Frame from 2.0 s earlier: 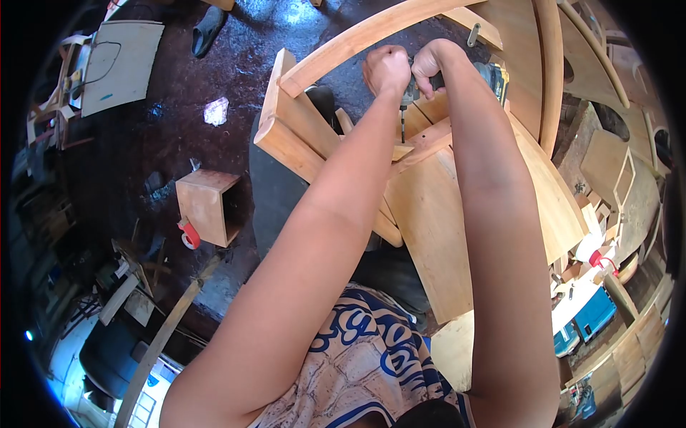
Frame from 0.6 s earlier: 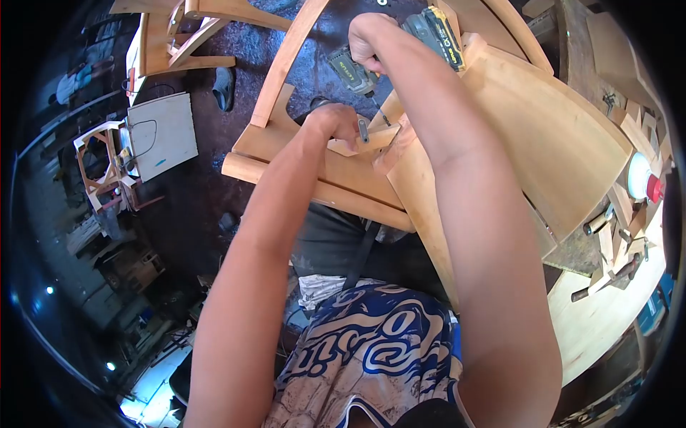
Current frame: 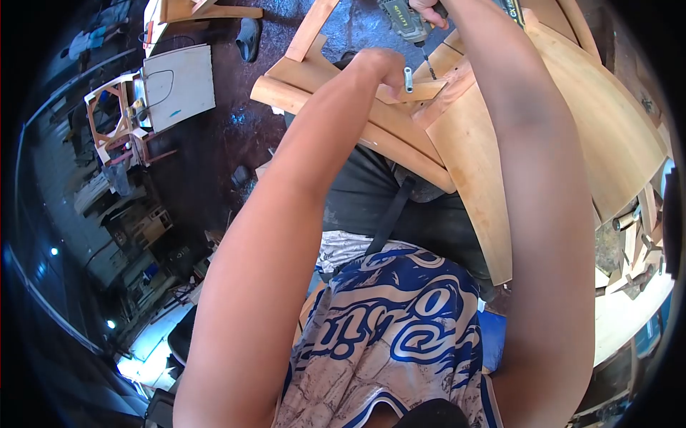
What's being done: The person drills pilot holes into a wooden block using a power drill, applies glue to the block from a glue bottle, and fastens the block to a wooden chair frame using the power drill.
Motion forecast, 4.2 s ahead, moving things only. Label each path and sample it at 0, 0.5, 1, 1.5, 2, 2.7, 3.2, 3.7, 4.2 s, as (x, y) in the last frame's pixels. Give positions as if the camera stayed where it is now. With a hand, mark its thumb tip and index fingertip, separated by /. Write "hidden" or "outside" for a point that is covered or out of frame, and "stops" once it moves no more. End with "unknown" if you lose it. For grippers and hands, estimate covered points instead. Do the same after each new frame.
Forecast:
grey-green and yellow cordless power drill: (429, 13) (437, 7) (443, 12) (442, 10) (439, 10) (444, 10) (441, 8) (435, 8) (441, 7)
left hand: (392, 97)/(393, 83) (392, 96)/(392, 80) (393, 98)/(390, 82) (390, 98)/(394, 82) (393, 99)/(390, 83) (392, 97)/(387, 82) (391, 97)/(389, 84) (388, 71)/(388, 61) outside
right hand: (451, 25)/(447, 27) (455, 27)/(451, 29) (458, 32)/(452, 33) (457, 29)/(452, 29) (451, 26)/(447, 27) (453, 28)/(448, 28) (444, 25)/(441, 26) (439, 23)/(436, 24) (437, 20)/(436, 22)

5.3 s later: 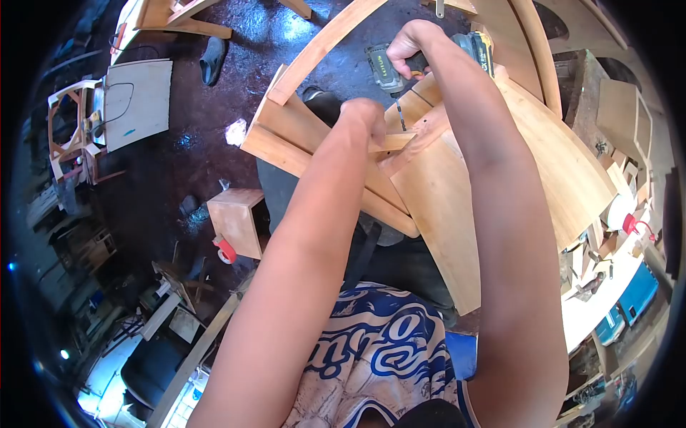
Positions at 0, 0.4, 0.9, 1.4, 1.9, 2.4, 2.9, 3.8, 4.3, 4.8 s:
grey-green and yellow cordless power drill: (414, 62) (413, 60) (418, 59) (450, 56) (512, 78) (556, 98) (560, 106) (501, 82) (431, 74) (423, 77)
left hand: (378, 146)/(372, 131) (378, 146)/(373, 129) (377, 147)/(372, 129) (377, 148)/(375, 131) (376, 148)/(377, 132) (377, 147)/(378, 129) (379, 149)/(379, 131) (358, 145)/(348, 124) (384, 106)/(369, 86) (413, 71)/(402, 59)
right hand: (413, 75)/(414, 76) (411, 74)/(413, 74) (415, 73)/(418, 74) (439, 70)/(441, 71) (516, 95)/(505, 80) (563, 114)/(564, 80) (570, 119)/(569, 91) (491, 95)/(483, 81) (426, 88)/(423, 85) (417, 90)/(413, 86)

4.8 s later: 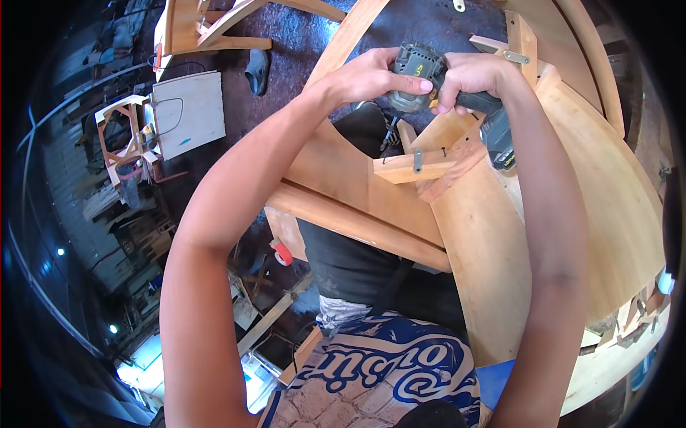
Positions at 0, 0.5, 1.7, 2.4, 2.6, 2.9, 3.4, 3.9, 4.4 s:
left hand: (431, 90)/(423, 71) (430, 88)/(419, 73) (427, 85)/(417, 68) (432, 40)/(420, 48) (429, 41)/(421, 49) (428, 42)/(419, 50) (421, 46)/(414, 56) (426, 50)/(422, 53) (414, 50)/(416, 56)
right hand: (444, 109)/(440, 104) (445, 107)/(442, 101) (435, 108)/(432, 104) (436, 108)/(436, 109) (436, 106)/(435, 107) (439, 109)/(439, 109) (438, 114)/(437, 114) (439, 117)/(438, 119) (424, 107)/(426, 108)

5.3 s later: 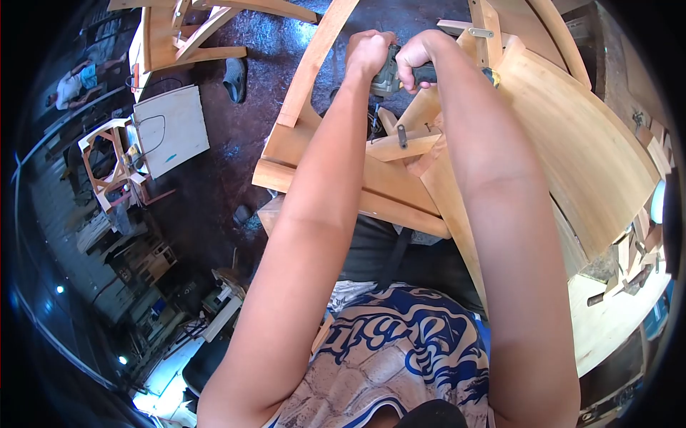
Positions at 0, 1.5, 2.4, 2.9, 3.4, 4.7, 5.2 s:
grey-green and yellow cordless power drill: (420, 73) (418, 78) (419, 79) (418, 79) (430, 56) (507, 68) (487, 76)
left hand: (389, 37)/(390, 44) (388, 44)/(385, 48) (387, 44)/(384, 50) (387, 43)/(383, 51) (365, 38)/(376, 53) (429, 146)/(417, 129) (413, 136)/(411, 130)
right hand: (412, 89)/(409, 88) (409, 94)/(407, 95) (411, 95)/(408, 95) (412, 96)/(409, 95) (428, 79)/(426, 74) (508, 85)/(501, 79) (487, 100)/(474, 75)

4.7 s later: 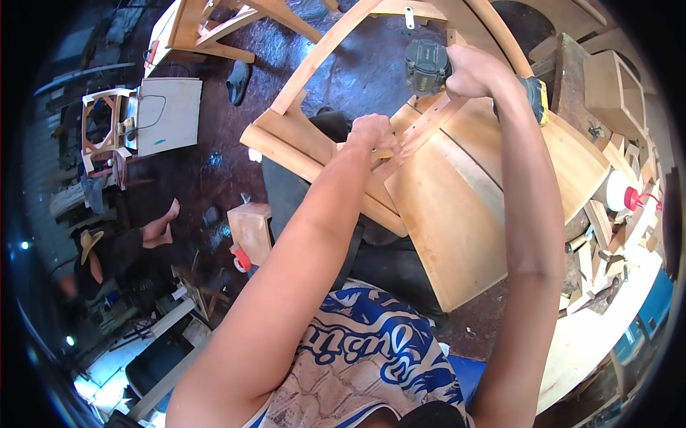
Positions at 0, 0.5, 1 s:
grey-green and yellow cordless power drill: (461, 77) (446, 86) (411, 80)
left hand: (395, 152)/(387, 139) (382, 144)/(382, 141) (359, 43)/(383, 55)
right hand: (460, 89)/(456, 87) (444, 104)/(436, 86) (400, 89)/(409, 88)

